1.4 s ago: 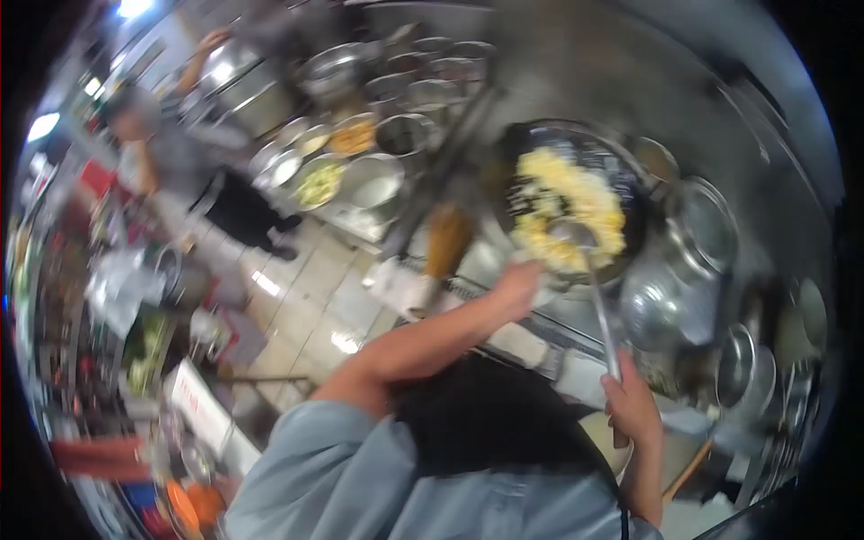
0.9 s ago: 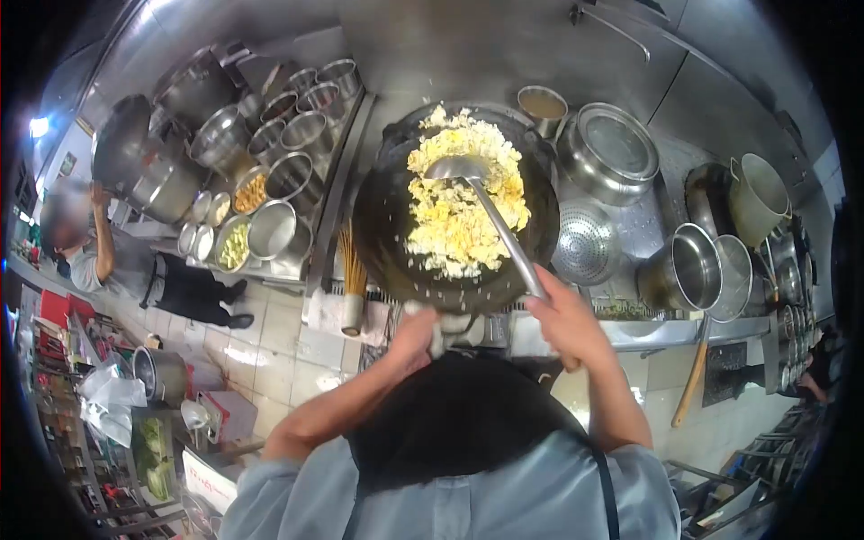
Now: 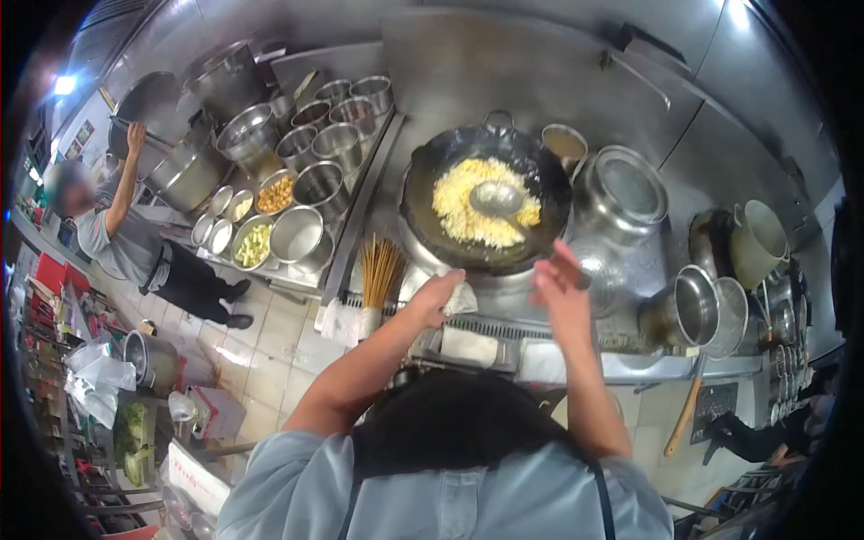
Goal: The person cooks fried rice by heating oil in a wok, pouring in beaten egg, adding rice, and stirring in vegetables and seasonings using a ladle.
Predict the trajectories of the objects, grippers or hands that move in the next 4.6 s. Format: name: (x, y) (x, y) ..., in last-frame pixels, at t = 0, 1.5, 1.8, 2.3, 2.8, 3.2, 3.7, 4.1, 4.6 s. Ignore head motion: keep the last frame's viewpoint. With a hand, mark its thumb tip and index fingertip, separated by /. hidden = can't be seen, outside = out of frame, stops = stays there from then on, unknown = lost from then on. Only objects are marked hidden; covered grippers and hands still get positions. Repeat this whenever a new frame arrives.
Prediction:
steel ladle with wooden handle: (527, 227) (507, 158) (492, 157) (499, 195) (509, 212) (517, 196) (499, 183) (498, 186) (532, 191)
white cloth: (459, 297) (333, 438) (335, 438) (352, 449) (357, 443) (358, 454) hidden hidden hidden
left hand: (460, 269)/(467, 277) (333, 423)/(333, 427) (336, 427)/(334, 430) (354, 436)/(347, 444) (360, 425)/(341, 428) (358, 432)/(346, 439) (355, 425)/(338, 427) (350, 428)/(338, 427) (340, 415)/(331, 408)
right hand: (546, 272)/(554, 248) (529, 93)/(529, 112) (501, 98)/(506, 114) (505, 127)/(511, 151) (525, 160)/(529, 182) (539, 139)/(544, 161) (535, 110)/(535, 129) (496, 110)/(505, 132) (543, 141)/(548, 159)

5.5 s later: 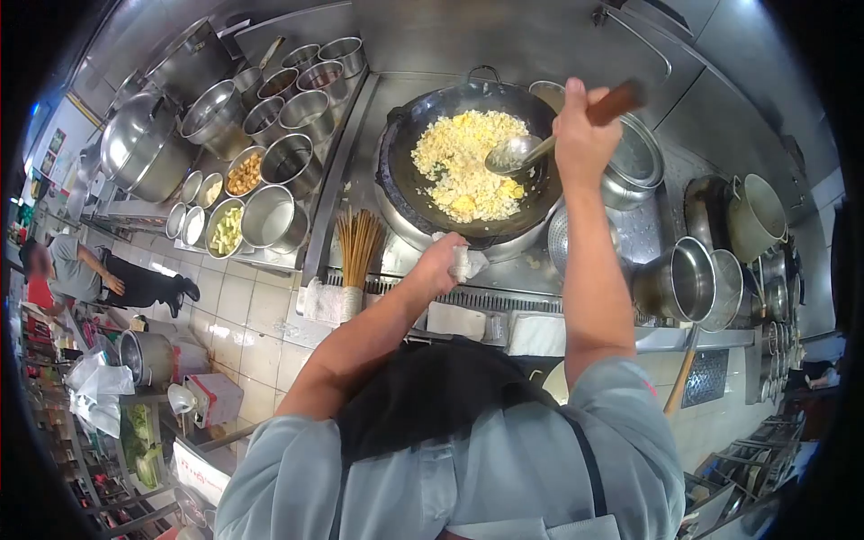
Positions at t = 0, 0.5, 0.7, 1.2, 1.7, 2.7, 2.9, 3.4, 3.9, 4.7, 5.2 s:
black wok: (474, 162) (468, 173) (462, 192) (441, 258) (447, 248) (444, 258) (448, 253) (450, 249) (452, 250) (446, 252) (449, 257)
steel ladle with wooden handle: (545, 146) (529, 222) (506, 280) (443, 354) (422, 370) (446, 335) (403, 357) (439, 326) (455, 367) (469, 271) (483, 255)
white cloth: (464, 262) (467, 266) (456, 291) (419, 362) (433, 350) (429, 361) (430, 358) (431, 351) (428, 356) stops
left hand: (462, 237)/(471, 240) (466, 240)/(473, 241) (453, 274)/(453, 265) (410, 339)/(419, 335) (425, 329)/(427, 313) (428, 344)/(434, 334) (428, 340)/(433, 331) (427, 333)/(431, 325) (425, 339)/(428, 327) (422, 341)/(428, 333) (418, 342)/(423, 332)
right hand: (569, 85)/(570, 109) (563, 184)/(564, 208) (574, 247)/(569, 272) (489, 310)/(497, 339) (478, 332)/(485, 361) (470, 282)/(484, 307) (441, 316)/(450, 337) (465, 259)/(475, 287) (475, 270)/(486, 305) (503, 210)/(508, 230) (522, 136)/(531, 169)

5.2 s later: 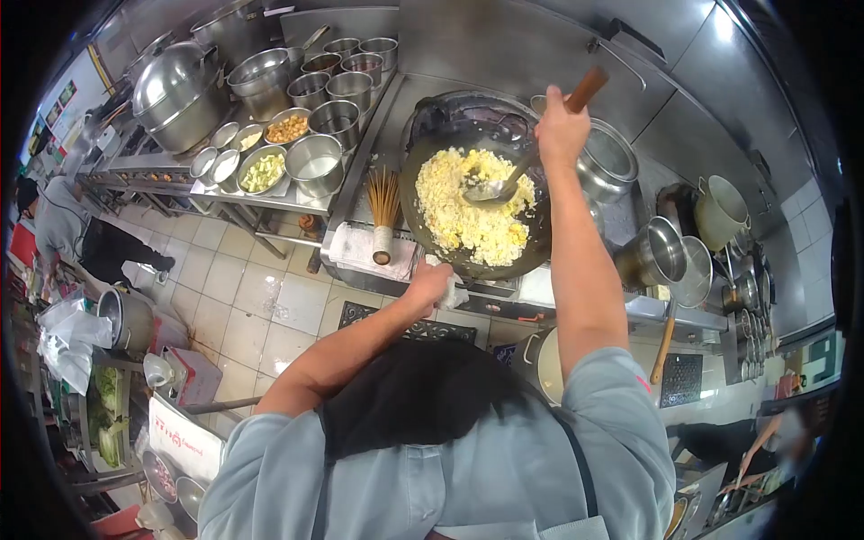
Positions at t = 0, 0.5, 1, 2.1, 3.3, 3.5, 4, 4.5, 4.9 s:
steel ladle with wooden handle: (525, 163) (498, 159) (519, 181) (579, 211) (522, 171) (533, 154) (512, 166) (496, 194) (509, 170)
right hand: (555, 89)/(559, 108) (519, 114)/(524, 136) (537, 126)/(537, 148) (625, 154)/(622, 172) (554, 125)/(554, 142) (567, 102)/(566, 119) (527, 115)/(529, 134) (532, 160)/(532, 180) (535, 131)/(536, 146)

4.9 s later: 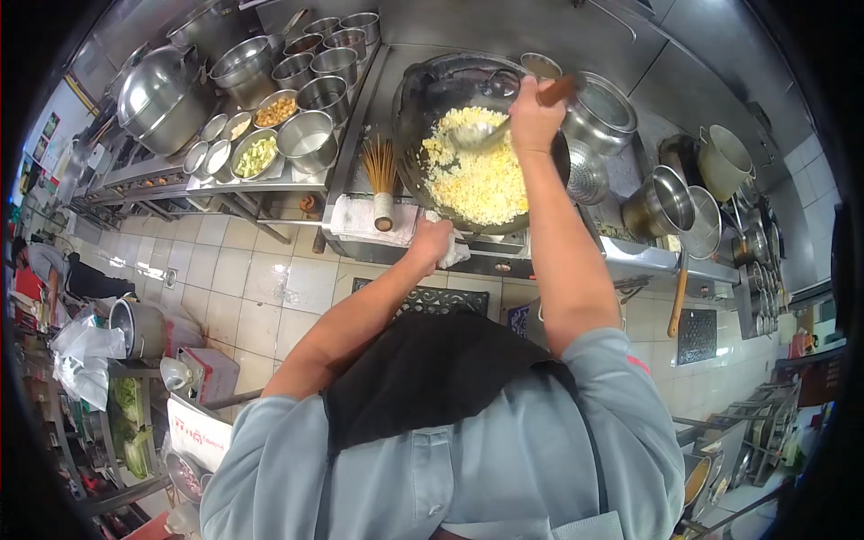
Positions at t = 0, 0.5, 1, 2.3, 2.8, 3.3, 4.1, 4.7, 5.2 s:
black wok: (482, 148) (481, 154) (481, 153) (494, 114) (487, 110) stops
steel ladle with wooden handle: (505, 124) (550, 152) (530, 178) (528, 169) (502, 145) stops
white cloth: (452, 247) (452, 249) (451, 248) (470, 188) (463, 166) (485, 226) (473, 342) (472, 377) (472, 425)
left hand: (448, 229)/(452, 223) (447, 227)/(450, 221) (449, 230)/(451, 225) (466, 168)/(473, 168) (465, 143)/(470, 153) (490, 202)/(494, 217) (501, 339)/(482, 358) (496, 375)/(485, 385) (484, 435)/(490, 428)
right hand: (526, 78)/(529, 93) (575, 102)/(579, 125) (552, 124)/(558, 143) (546, 182)/(558, 172) (485, 293)/(487, 292) (487, 329)/(488, 332) (458, 529)/(459, 530) outside outside

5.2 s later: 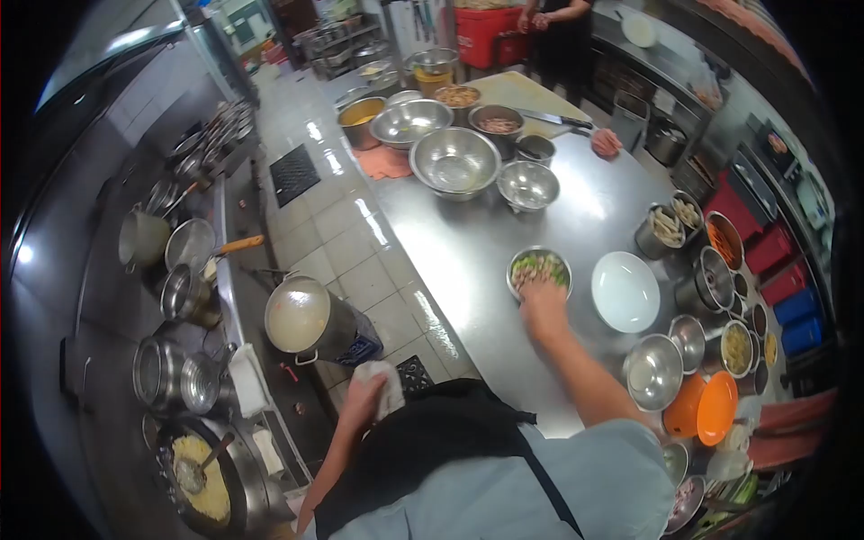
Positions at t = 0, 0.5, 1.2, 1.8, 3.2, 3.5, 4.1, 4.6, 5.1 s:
steel ladle with wooden handle: (208, 459) (208, 459) (208, 459) (208, 459) (208, 459) (208, 459) (193, 463) (193, 445) (210, 440)
white cloth: (382, 387) (365, 405) (207, 486) (343, 404) (336, 399) (282, 460) (255, 502) (233, 485) (233, 476)
small steel ingredient bowl: (539, 275) (361, 361) (165, 486) (367, 364) (630, 375) hidden hidden hidden hidden
left hand: (380, 375)/(380, 368) (373, 403)/(363, 379) (188, 485)/(193, 479) (356, 409)/(350, 386) (328, 386)/(319, 383) (262, 451)/(274, 440) (243, 509)/(242, 497) (222, 493)/(223, 481) (225, 480)/(223, 475)
right hand: (529, 300)/(527, 295) (384, 384)/(378, 381) (284, 430)/(272, 422) (403, 361)/(403, 358) (463, 297)/(470, 298) (276, 382)/(278, 378) (215, 451)/(219, 449) (201, 419)/(188, 420) (213, 400)/(206, 404)

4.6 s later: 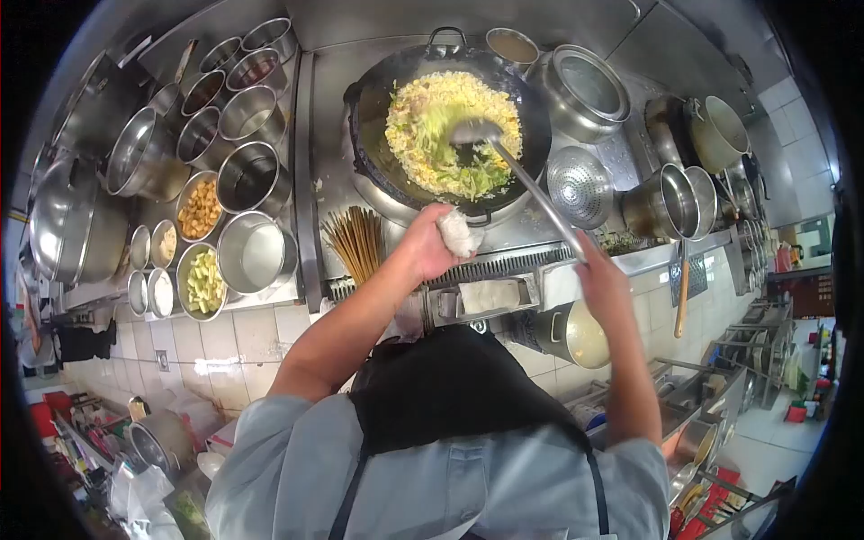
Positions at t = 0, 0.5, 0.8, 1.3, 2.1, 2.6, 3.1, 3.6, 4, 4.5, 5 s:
black wok: (452, 131) (454, 137) (468, 150) (470, 153) (451, 130) (465, 177) (479, 229) (482, 234) (476, 226) (484, 230) (475, 218)
steel ladle with wooden handle: (528, 184) (548, 251) (562, 241) (555, 219) (582, 189) (608, 288) (656, 341) (574, 303) (577, 300) (565, 339) (593, 301)
white cloth: (458, 235) (469, 233) (479, 253) (481, 266) (464, 224) (479, 300) (489, 355) (485, 352) (484, 348) (489, 351) (481, 339)
left hand: (446, 205)/(466, 214) (466, 218)/(472, 212) (472, 235)/(478, 231) (476, 256)/(480, 248) (472, 208)/(468, 203) (485, 280)/(492, 272) (490, 337)/(493, 328) (486, 337)/(491, 341) (489, 332)/(489, 323) (495, 335)/(493, 335) (480, 326)/(481, 327)
right hand: (579, 268)/(582, 234) (601, 327)/(596, 295) (614, 304)/(605, 271) (598, 292)/(597, 262) (612, 258)/(613, 238) (634, 358)/(632, 302) (732, 342)/(714, 340) (615, 277)/(610, 295) (614, 256)/(613, 279) (603, 310)/(605, 323) (638, 255)/(640, 279)

